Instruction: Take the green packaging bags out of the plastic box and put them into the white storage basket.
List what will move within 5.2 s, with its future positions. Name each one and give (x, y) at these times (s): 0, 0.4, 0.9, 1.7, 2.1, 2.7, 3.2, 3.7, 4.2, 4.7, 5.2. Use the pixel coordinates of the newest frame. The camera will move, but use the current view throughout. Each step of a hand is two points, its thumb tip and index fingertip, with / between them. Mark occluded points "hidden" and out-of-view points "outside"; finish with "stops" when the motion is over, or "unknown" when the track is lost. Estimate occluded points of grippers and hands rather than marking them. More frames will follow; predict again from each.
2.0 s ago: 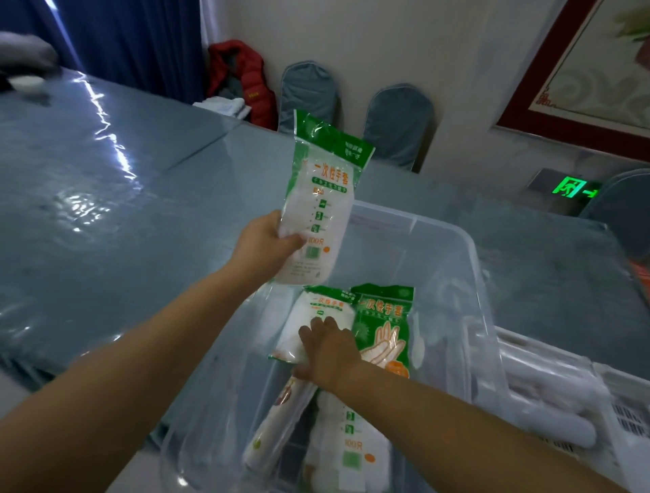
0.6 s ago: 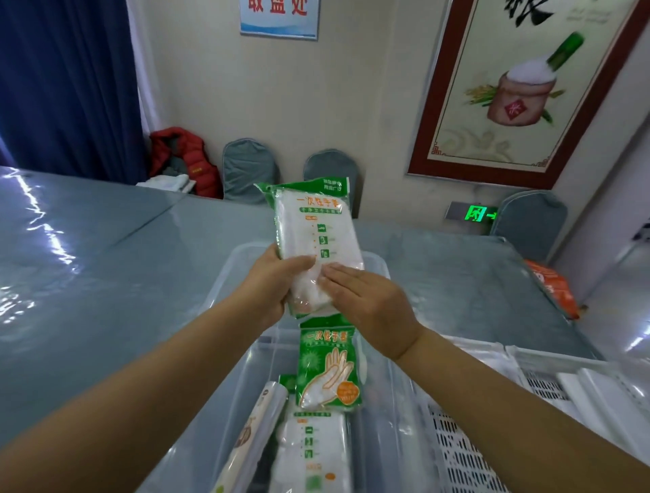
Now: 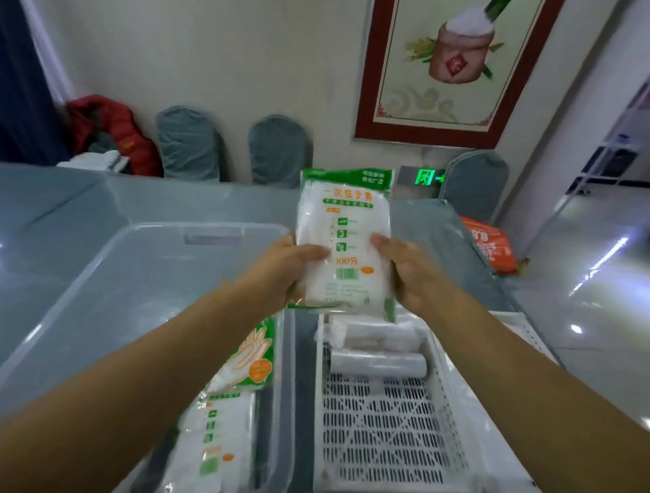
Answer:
green and white glove packet: (343, 244) (413, 321) (375, 411) (376, 433) (379, 433) (391, 429) (397, 438) stops
green and white glove packet: (345, 244) (414, 326) (375, 424) (396, 469) (405, 471) (406, 467) (401, 473) stops
green and white glove packet: (247, 358) (247, 358) (247, 358) (247, 358) (247, 358) (247, 358) (247, 358) (240, 343) (241, 327) (160, 315) (227, 268)
left hand: (329, 255)/(322, 246) (396, 285)/(363, 228) (384, 426)/(385, 390) (396, 492)/(371, 433) (405, 464)/(374, 410) (403, 449)/(389, 401) (227, 357)/(229, 336) (71, 353)/(85, 328) (67, 353)/(86, 333) (87, 333)/(111, 279) (198, 229)/(191, 226)
right hand: (366, 239)/(360, 243) (422, 312)/(428, 300) (403, 423)/(391, 400) (402, 443)/(375, 402) (411, 445)/(379, 401) (414, 428)/(387, 397) (315, 309)/(305, 307) (204, 339)/(201, 329) (202, 356)/(214, 350) (174, 298)/(172, 300) (263, 275)/(282, 256)

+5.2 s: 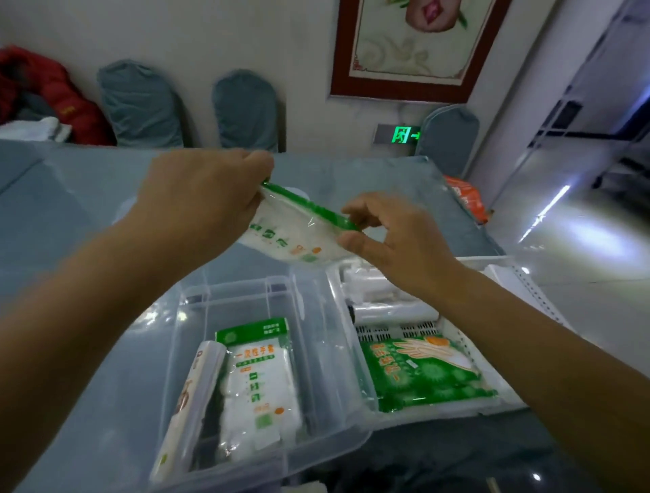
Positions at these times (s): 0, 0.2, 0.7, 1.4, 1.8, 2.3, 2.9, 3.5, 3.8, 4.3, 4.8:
green and white glove packet: (295, 229) (365, 220) (464, 310) (439, 339) (451, 335) (460, 320) (471, 296) stops
bundle of clear plastic bags: (376, 280) (376, 280) (376, 280) (376, 280) (376, 280) (371, 279) (400, 322) (433, 346) (427, 340) (448, 336) (442, 346)
bundle of clear plastic bags: hidden hidden hidden hidden hidden hidden (414, 285) (389, 284) (390, 286) (436, 320) (414, 331)
left hand: (266, 189)/(255, 187) (360, 166)/(347, 158) (425, 302)/(437, 288) (419, 363)/(403, 331) (418, 353)/(396, 328) (394, 317)/(383, 309) (414, 346)/(380, 298) (432, 362)/(413, 330) (419, 365)/(417, 335) (417, 345)/(418, 328) (437, 360)/(425, 333)
right hand: (337, 232)/(343, 213) (394, 253)/(398, 210) (471, 309)/(466, 301) (449, 354)/(431, 336) (449, 341)/(437, 330) (405, 286)/(398, 269) (442, 318)/(439, 319) (410, 291)/(408, 278) (413, 274)/(414, 280) (451, 314)/(456, 317) (445, 335)/(429, 312)

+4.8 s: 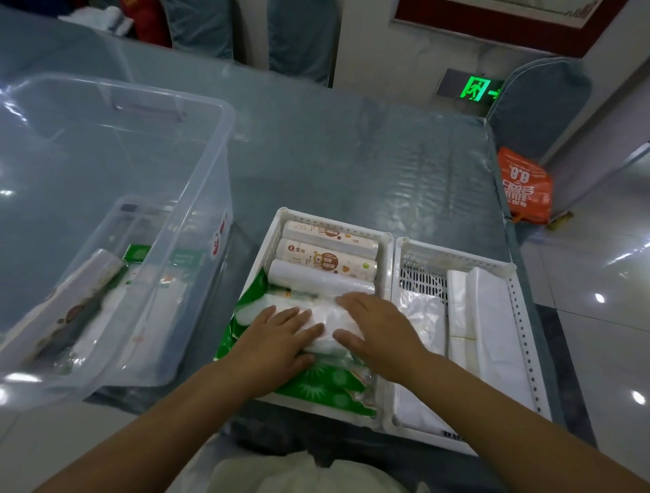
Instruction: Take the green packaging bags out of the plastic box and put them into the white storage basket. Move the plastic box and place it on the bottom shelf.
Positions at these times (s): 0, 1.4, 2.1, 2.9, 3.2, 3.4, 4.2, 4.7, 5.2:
clear plastic storage box: (112, 249) (112, 249) (175, 248) (262, 258) outside outside outside outside outside
bundle of clear plastic bags: (325, 341) (303, 334) (303, 334) (303, 334) (303, 334) (303, 334) (303, 334) hidden hidden
left hand: (317, 354)/(325, 319) (106, 219)/(137, 196) outside outside unknown
right hand: (334, 330)/(336, 297) (223, 230)/(218, 227) (132, 247)/(141, 241) outside unknown

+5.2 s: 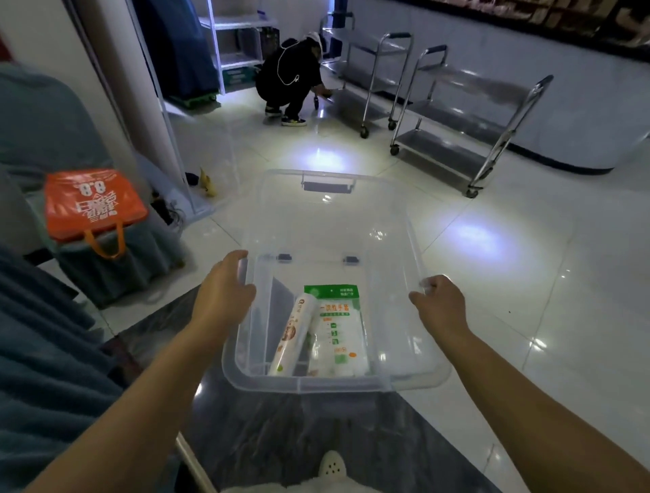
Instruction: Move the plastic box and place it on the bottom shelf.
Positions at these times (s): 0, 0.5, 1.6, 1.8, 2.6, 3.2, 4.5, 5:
clear plastic storage box: (333, 288) (318, 184) (289, 77) (276, 69) (244, 37) (221, 21) (226, 5) (230, 8)
left hand: (254, 282)/(244, 249) (270, 190)/(259, 175) (262, 88)/(252, 82) (249, 79)/(241, 74) (224, 42)/(217, 40) (203, 29)/(195, 26) (210, 5)/(211, 3) (216, 9)/(217, 9)
right hand: (413, 291)/(421, 283) (370, 187)/(375, 183) (317, 83)/(319, 81) (302, 75)/(303, 73) (267, 46)/(269, 45) (241, 28)/(242, 26) (243, 15)/(244, 14) (244, 14)/(244, 11)

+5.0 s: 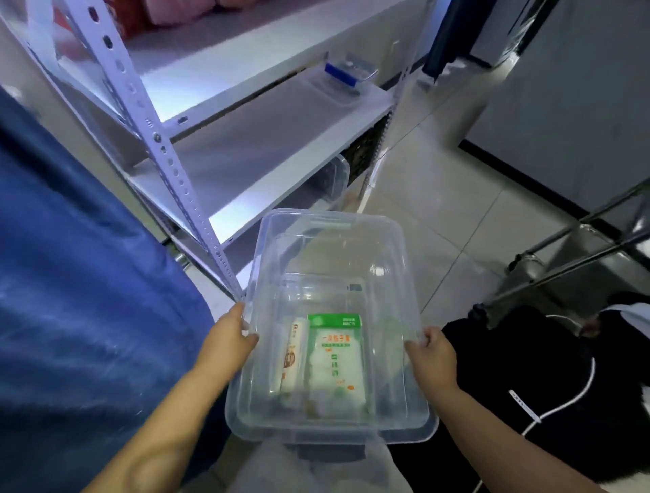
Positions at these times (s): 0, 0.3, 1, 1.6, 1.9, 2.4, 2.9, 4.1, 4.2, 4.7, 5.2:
clear plastic storage box: (331, 327) (340, 286) (327, 242) (295, 232) (288, 229) (287, 228) (288, 227) (280, 227) (281, 228) (287, 229) (273, 224)
clear plastic box lid: (330, 178) (330, 178) (330, 178) (330, 178) (330, 178) (330, 178) (328, 177) (296, 229) (297, 230) (290, 234) (271, 230)
left hand: (253, 333)/(253, 310) (274, 291)/(275, 273) (284, 263)/(279, 257) (263, 251)/(263, 249) (265, 260)/(268, 261) (265, 255)/(268, 258) (265, 261)/(271, 258) (263, 261)/(272, 261) (265, 263)/(270, 262) (280, 263)/(279, 265) (249, 247)/(249, 248)
right hand: (406, 341)/(412, 341) (403, 300)/(407, 299) (371, 238)/(372, 234) (324, 212)/(325, 207) (310, 200)/(311, 196) (341, 173)/(340, 170) (331, 168)/(333, 172) (277, 273)/(281, 262) (279, 274)/(280, 262) (335, 216)/(333, 218) (303, 205)/(303, 205)

